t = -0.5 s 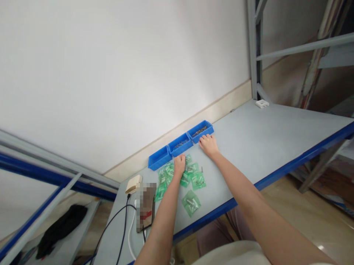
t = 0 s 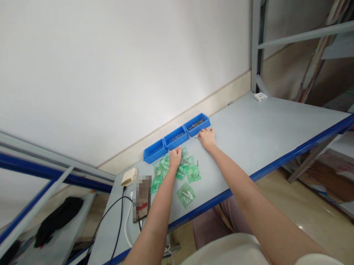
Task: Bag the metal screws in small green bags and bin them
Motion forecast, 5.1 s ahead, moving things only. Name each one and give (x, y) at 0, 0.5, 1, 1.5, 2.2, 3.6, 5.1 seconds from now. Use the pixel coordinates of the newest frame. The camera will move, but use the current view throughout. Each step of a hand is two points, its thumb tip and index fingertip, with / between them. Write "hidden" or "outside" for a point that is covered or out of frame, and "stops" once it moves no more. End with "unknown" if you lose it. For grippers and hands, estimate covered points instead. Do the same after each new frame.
metal screw: (196, 138) (192, 139) (182, 147) (178, 149) (179, 147) (181, 148) (183, 150)
left hand: (180, 147)/(179, 155) (172, 146)/(175, 151) (182, 150)/(182, 148) (181, 149)/(181, 149) (182, 148)/(183, 148) (183, 147)/(184, 148) (184, 149)/(186, 150)
right hand: (197, 136)/(198, 138) (194, 138)/(194, 140) (184, 146)/(185, 147) (183, 148)/(183, 148) (184, 147)/(183, 148) (185, 147)/(185, 148) (187, 150)/(191, 150)

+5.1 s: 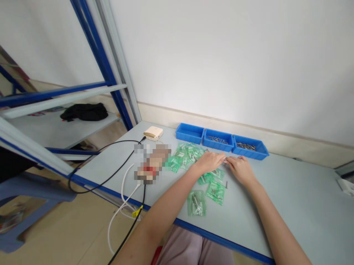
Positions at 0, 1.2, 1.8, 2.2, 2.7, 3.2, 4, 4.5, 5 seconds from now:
metal screw: (226, 160) hidden (224, 155) (225, 155) (225, 155) (222, 155) (222, 154) (222, 155) (217, 135)
left hand: (224, 159)/(222, 159) (221, 147)/(219, 147) (223, 155)/(224, 157) (225, 155)/(225, 157) (224, 154)/(222, 158) (223, 154)/(220, 158) (223, 154)/(220, 156) (224, 154)/(219, 155) (200, 134)/(202, 145)
right hand: (225, 161)/(225, 163) (232, 163)/(231, 165) (223, 158)/(224, 154) (228, 156)/(226, 156) (226, 157)/(223, 155) (224, 158)/(222, 156) (223, 158)/(220, 156) (223, 157)/(220, 157) (218, 135)/(220, 134)

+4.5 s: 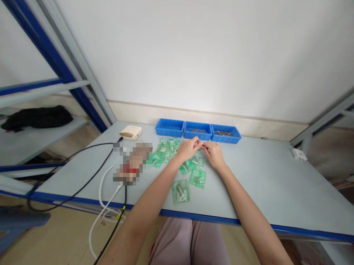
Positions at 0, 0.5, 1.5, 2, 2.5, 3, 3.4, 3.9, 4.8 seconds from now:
metal screw: (201, 145) (195, 127) hidden hidden hidden hidden hidden hidden hidden
left hand: (202, 143)/(199, 145) (178, 128)/(182, 138) (180, 150)/(180, 140) (181, 148)/(181, 141) (187, 145)/(186, 140) (193, 141)/(194, 143) (195, 139)/(195, 143) (190, 139)/(191, 142) (193, 139)/(192, 145)
right hand: (202, 146)/(200, 147) (196, 127)/(198, 125) (197, 147)/(201, 148) (196, 149)/(190, 146) (194, 146)/(194, 146) (196, 143)/(195, 141) (196, 141)/(194, 142) (193, 141)/(190, 142) (196, 140)/(193, 139)

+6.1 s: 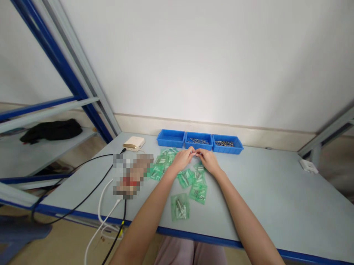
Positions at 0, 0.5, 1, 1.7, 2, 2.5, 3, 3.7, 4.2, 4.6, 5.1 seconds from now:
metal screw: (195, 153) (197, 152) (195, 151) (195, 151) (198, 139) hidden hidden hidden hidden hidden hidden
metal screw: hidden hidden hidden hidden (188, 156) (193, 158) (198, 159) (202, 156) stops
left hand: (196, 153)/(196, 153) (195, 152)/(197, 155) (193, 151)/(195, 154) (194, 148)/(192, 157) (187, 147)/(182, 149) (187, 156)/(187, 157) (197, 158)/(197, 159) (200, 157)/(200, 156) (199, 157)/(200, 157) (200, 155)/(200, 158) (201, 155)/(200, 160)
right hand: (198, 154)/(195, 153) (198, 153)/(196, 149) (197, 153)/(196, 152) (196, 153)/(195, 154) (199, 140)/(200, 140) (210, 152)/(208, 148) (200, 159)/(200, 160) (202, 157)/(203, 159) stops

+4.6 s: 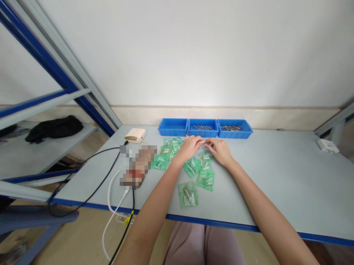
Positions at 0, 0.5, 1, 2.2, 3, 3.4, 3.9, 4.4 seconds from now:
left hand: (204, 142)/(204, 145) (205, 142)/(204, 147) (207, 143)/(204, 148) (197, 139)/(189, 137) (207, 145)/(207, 148) (207, 144)/(206, 147) (210, 143)/(209, 144) (209, 143)/(208, 147)
right hand: (206, 144)/(204, 144) (207, 145)/(206, 145) (208, 144)/(206, 143) (214, 141)/(209, 141) (210, 146)/(208, 146) stops

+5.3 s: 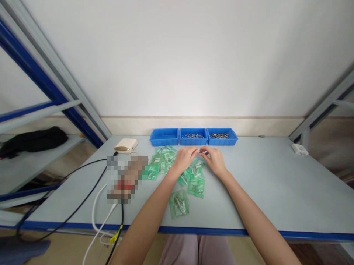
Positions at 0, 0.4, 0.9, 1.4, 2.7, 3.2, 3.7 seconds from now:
small green bag of screws: (179, 204) (179, 204) (179, 204) (179, 204) (179, 204) (183, 209) (181, 173)
small green bag of screws: (198, 165) (198, 165) (198, 165) (198, 165) (198, 165) (198, 165) (212, 161)
cream power bank: (126, 145) (126, 145) (126, 145) (126, 145) (119, 145) (113, 149) (113, 149)
metal screw: (199, 152) (200, 151) (200, 152) (200, 153) (189, 137) hidden hidden
left hand: (199, 151)/(198, 155) (199, 151)/(199, 153) (200, 154)/(199, 155) (151, 144)/(149, 146) (123, 141)/(117, 145) (189, 215)/(192, 192) (192, 186)/(196, 181)
right hand: (201, 153)/(199, 152) (200, 153)/(199, 152) (201, 154)/(199, 153) (201, 155)/(199, 155) (190, 141)/(190, 138) (204, 164)/(207, 154) (217, 158)/(220, 155)

